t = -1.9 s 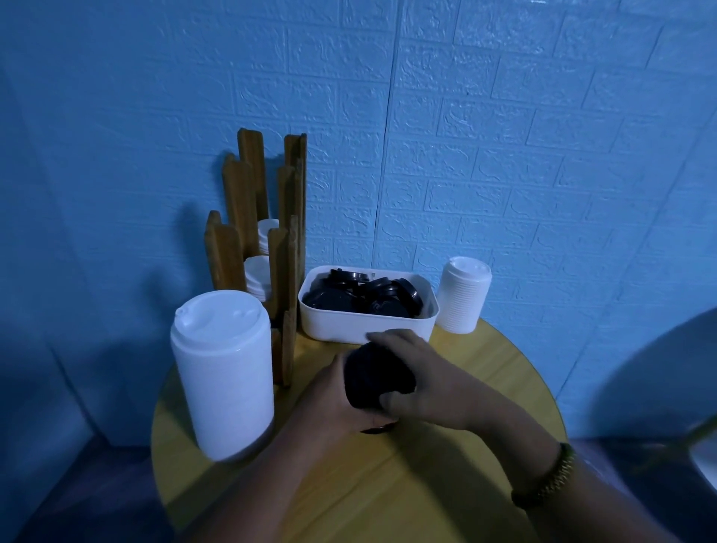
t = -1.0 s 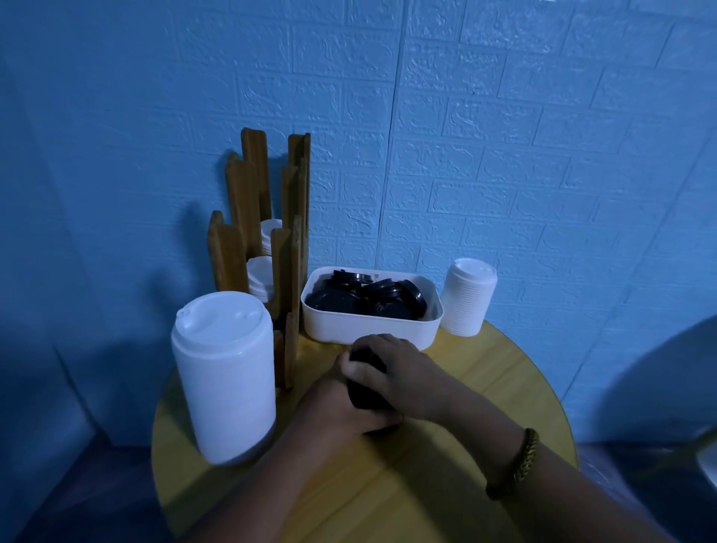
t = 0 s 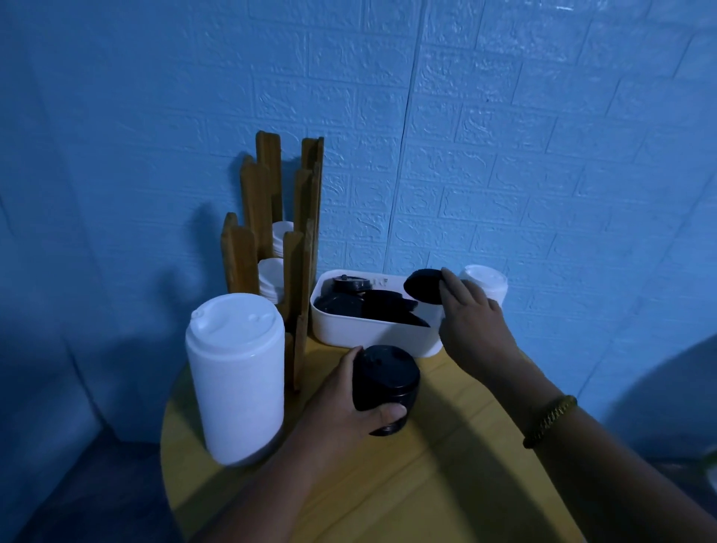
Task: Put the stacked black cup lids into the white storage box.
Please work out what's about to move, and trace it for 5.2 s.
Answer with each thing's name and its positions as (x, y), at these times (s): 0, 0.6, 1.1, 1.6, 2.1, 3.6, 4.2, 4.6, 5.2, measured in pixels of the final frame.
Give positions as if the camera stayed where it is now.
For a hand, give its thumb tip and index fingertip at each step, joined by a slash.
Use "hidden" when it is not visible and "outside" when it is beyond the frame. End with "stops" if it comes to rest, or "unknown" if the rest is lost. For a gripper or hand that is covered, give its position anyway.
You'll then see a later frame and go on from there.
stack of black cup lids: (387, 387) (385, 388) (385, 387) (380, 395) (384, 396) (386, 390) (386, 389) (379, 396) (374, 396)
black cup lid: (426, 286) (446, 390) (444, 395) (384, 368) (379, 367) (387, 367) (388, 366) hidden hidden
black cup lid: hidden hidden hidden hidden hidden (454, 409) (455, 370) (382, 370) (370, 370)
left hand: (406, 409)/(366, 342) (408, 407)/(373, 348) (407, 406)/(373, 347) (400, 409)/(372, 346) (402, 416)/(373, 353) (407, 407)/(381, 354) (409, 409)/(378, 348) (400, 413)/(374, 350) (403, 412)/(358, 333)
right hand: (447, 317)/(441, 278) (481, 426)/(466, 421) (428, 422)/(447, 361) (368, 387)/(385, 330) (370, 391)/(356, 351) (491, 391)/(477, 383) (438, 383)/(452, 339) (377, 394)/(360, 342) (350, 382)/(349, 340)

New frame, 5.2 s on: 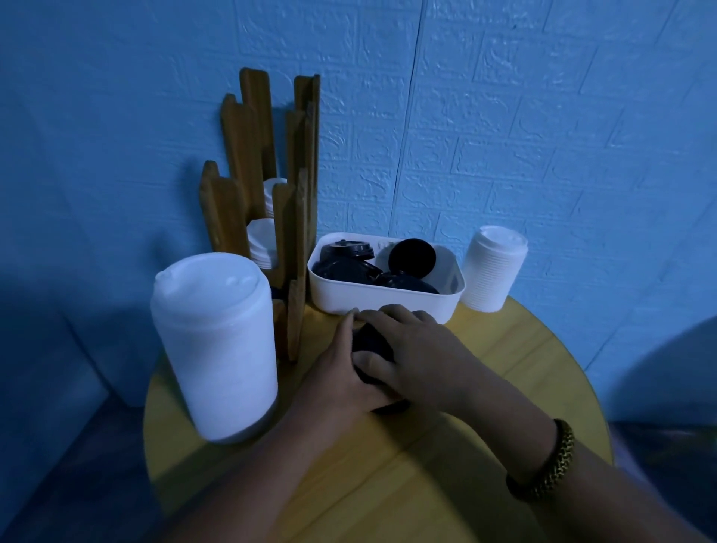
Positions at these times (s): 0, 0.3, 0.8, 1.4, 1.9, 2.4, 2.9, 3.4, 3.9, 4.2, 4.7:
stack of black cup lids: (379, 369) (394, 357) (393, 357) (391, 360) (389, 368) (388, 375) (394, 359) (392, 359) (391, 361) (391, 361) (390, 368)
black cup lid: (374, 341) (395, 333) (395, 333) (394, 336) hidden hidden hidden hidden hidden hidden hidden
black cup lid: hidden hidden (404, 266) (454, 369) (409, 337) (389, 346) (397, 336) (394, 334) (393, 336) (394, 335) hidden
black cup lid: hidden hidden hidden (422, 289) (422, 289) (422, 289) (421, 287) (420, 286) (454, 363) (458, 372) (413, 335)
left hand: (411, 387)/(362, 301) (417, 386)/(379, 304) (415, 386)/(383, 309) (413, 386)/(383, 312) (419, 393)/(389, 312) (415, 398)/(388, 325) (416, 390)/(386, 320) (418, 391)/(385, 317) (414, 390)/(386, 320) stops
right hand: (352, 355)/(351, 308) (415, 270)/(413, 261) (408, 262)/(413, 253) (459, 343)/(480, 326) (403, 369)/(396, 298) (374, 367)/(353, 329) (419, 268)/(418, 267) (395, 273)/(407, 267) (428, 364)/(461, 339) (444, 398)/(460, 335) (409, 368)/(399, 302)

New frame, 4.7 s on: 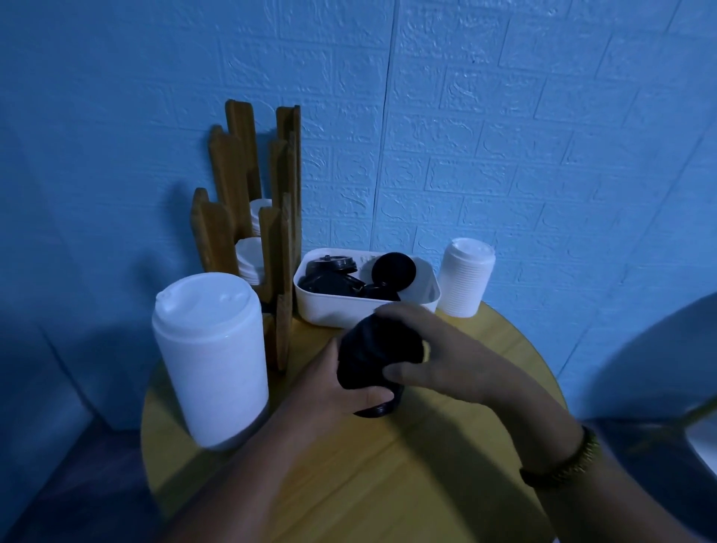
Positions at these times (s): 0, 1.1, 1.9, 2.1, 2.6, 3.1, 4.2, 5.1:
stack of black cup lids: (371, 372) (374, 358) (369, 363) (368, 361) (369, 361) (369, 362) (361, 368) (366, 354)
black cup lid: (390, 340) (376, 335) (370, 339) (370, 337) (370, 337) (370, 338) hidden hidden
black cup lid: (393, 271) (387, 271) (433, 328) (430, 355) (429, 357) (428, 379) (361, 337) (366, 330)
black cup lid: hidden hidden (379, 293) (379, 293) (379, 293) (379, 293) (379, 293) (389, 271)
left hand: (392, 395)/(368, 332) (394, 387)/(365, 318) (393, 389)/(359, 319) (391, 388)/(359, 320) (388, 388)/(360, 324) (391, 389)/(362, 323) (390, 388)/(358, 312) (384, 379)/(354, 314)
right hand: (387, 371)/(377, 311) (403, 271)/(396, 267) (477, 407)/(454, 393) (455, 366)/(466, 332) (444, 355)/(442, 336) (459, 384)/(449, 376) (343, 343)/(349, 315) (379, 288)/(385, 262)

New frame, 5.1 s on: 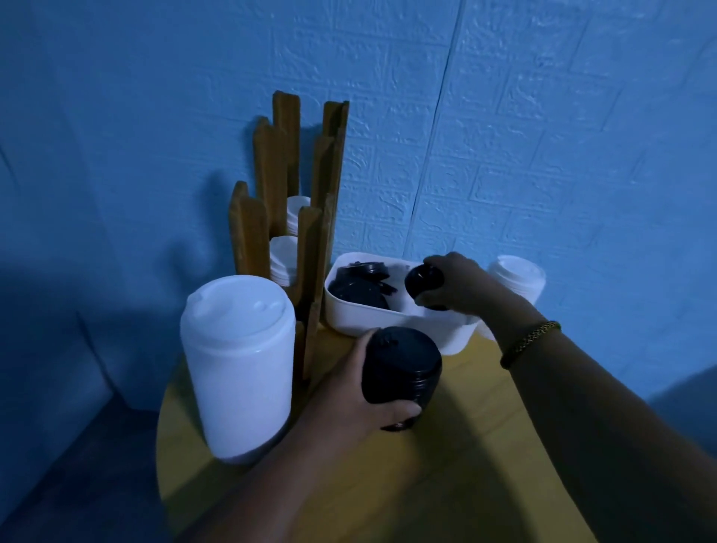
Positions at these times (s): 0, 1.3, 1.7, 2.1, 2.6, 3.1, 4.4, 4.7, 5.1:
black cup lid: (427, 284) (405, 351) (397, 347) (392, 340) (391, 342) (392, 347) hidden hidden hidden
black cup lid: hidden hidden hidden (372, 281) (405, 262) (478, 409) (399, 348) stops
black cup lid: hidden hidden hidden hidden hidden hidden hidden (381, 294) (456, 299)
left hand: (418, 407)/(391, 331) (427, 409)/(378, 320) (424, 394)/(394, 326) (409, 383)/(377, 318) (410, 385)/(374, 318) (414, 392)/(380, 323) stops
right hand: (415, 302)/(424, 274) (395, 377)/(384, 333) (382, 339)/(377, 330) (368, 293)/(387, 297) (430, 265)/(432, 277) (483, 390)/(501, 372) (411, 284)/(404, 291) (410, 297)/(393, 300) (491, 297)/(494, 282)

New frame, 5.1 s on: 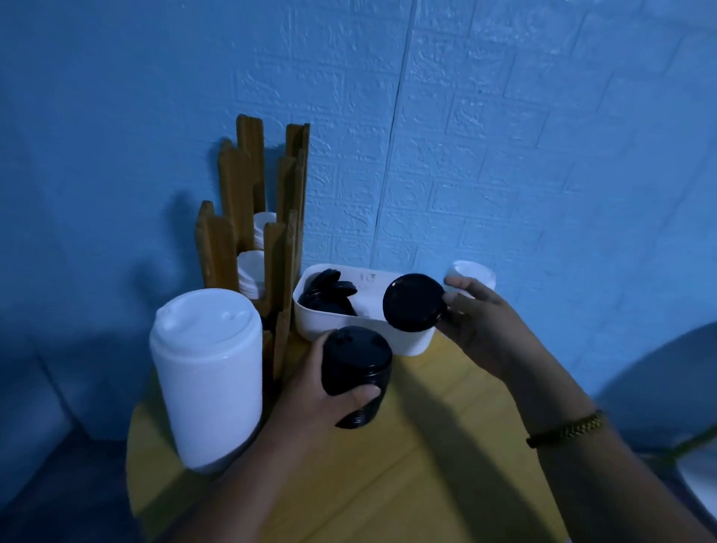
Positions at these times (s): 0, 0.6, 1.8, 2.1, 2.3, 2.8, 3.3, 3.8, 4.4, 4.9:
black cup lid: (413, 302) (427, 405) (362, 347) (362, 347) (361, 347) (359, 348) (362, 347) hidden hidden hidden
black cup lid: hidden hidden (337, 291) (338, 296) (359, 285) (427, 398) (426, 348) (347, 347) (351, 340) (353, 338)
left hand: (379, 391)/(347, 329) (379, 395)/(347, 332) (378, 392)/(351, 331) (378, 393)/(349, 329) (374, 392)/(351, 338) (378, 393)/(350, 336) (381, 397)/(352, 333) (380, 402)/(345, 330) (372, 380)/(338, 324) (372, 379)/(329, 320)
right hand: (443, 299)/(445, 284) (408, 409)/(426, 375) (347, 289)/(348, 300) (372, 298)/(350, 300) (377, 297)/(385, 294) (449, 398)/(472, 421) (412, 367)/(418, 315) (329, 369)/(336, 334) (339, 299)/(340, 318) (323, 296)/(343, 301)

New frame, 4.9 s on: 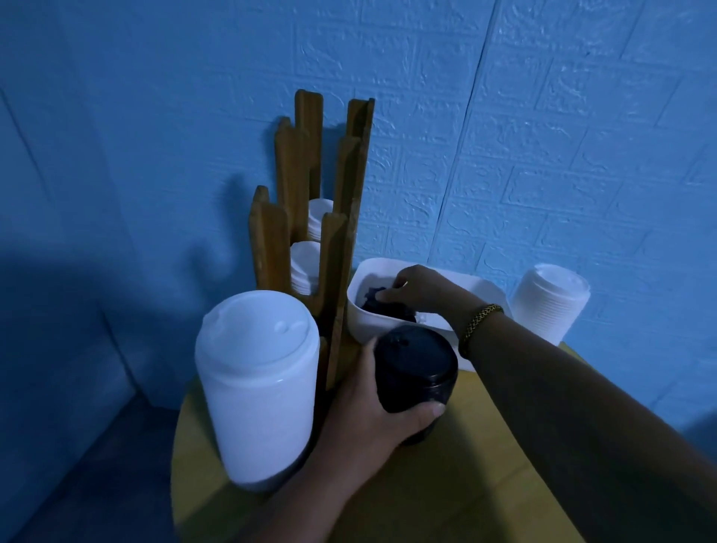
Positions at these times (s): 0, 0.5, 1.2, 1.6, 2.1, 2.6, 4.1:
stack of black cup lids: (414, 380) (413, 391) (423, 406) (421, 406) (412, 402) (417, 388) (414, 396)
black cup lid: (387, 298) (517, 347) (447, 365) (417, 366) (413, 362) (420, 357) hidden
black cup lid: hidden (405, 315) (405, 315) (405, 315) (405, 315) (398, 308) (418, 352)
left hand: (438, 405)/(388, 327) (444, 417)/(395, 335) (457, 419)/(419, 340) (447, 425)/(404, 335) (466, 429)/(414, 348) (443, 429)/(404, 348) (443, 418)/(406, 349)
right hand: (378, 295)/(399, 301) (521, 375)/(531, 344) (432, 393)/(426, 324) (401, 388)/(387, 345) (389, 371)/(397, 330) (392, 313)/(399, 287) (396, 372)/(408, 313)

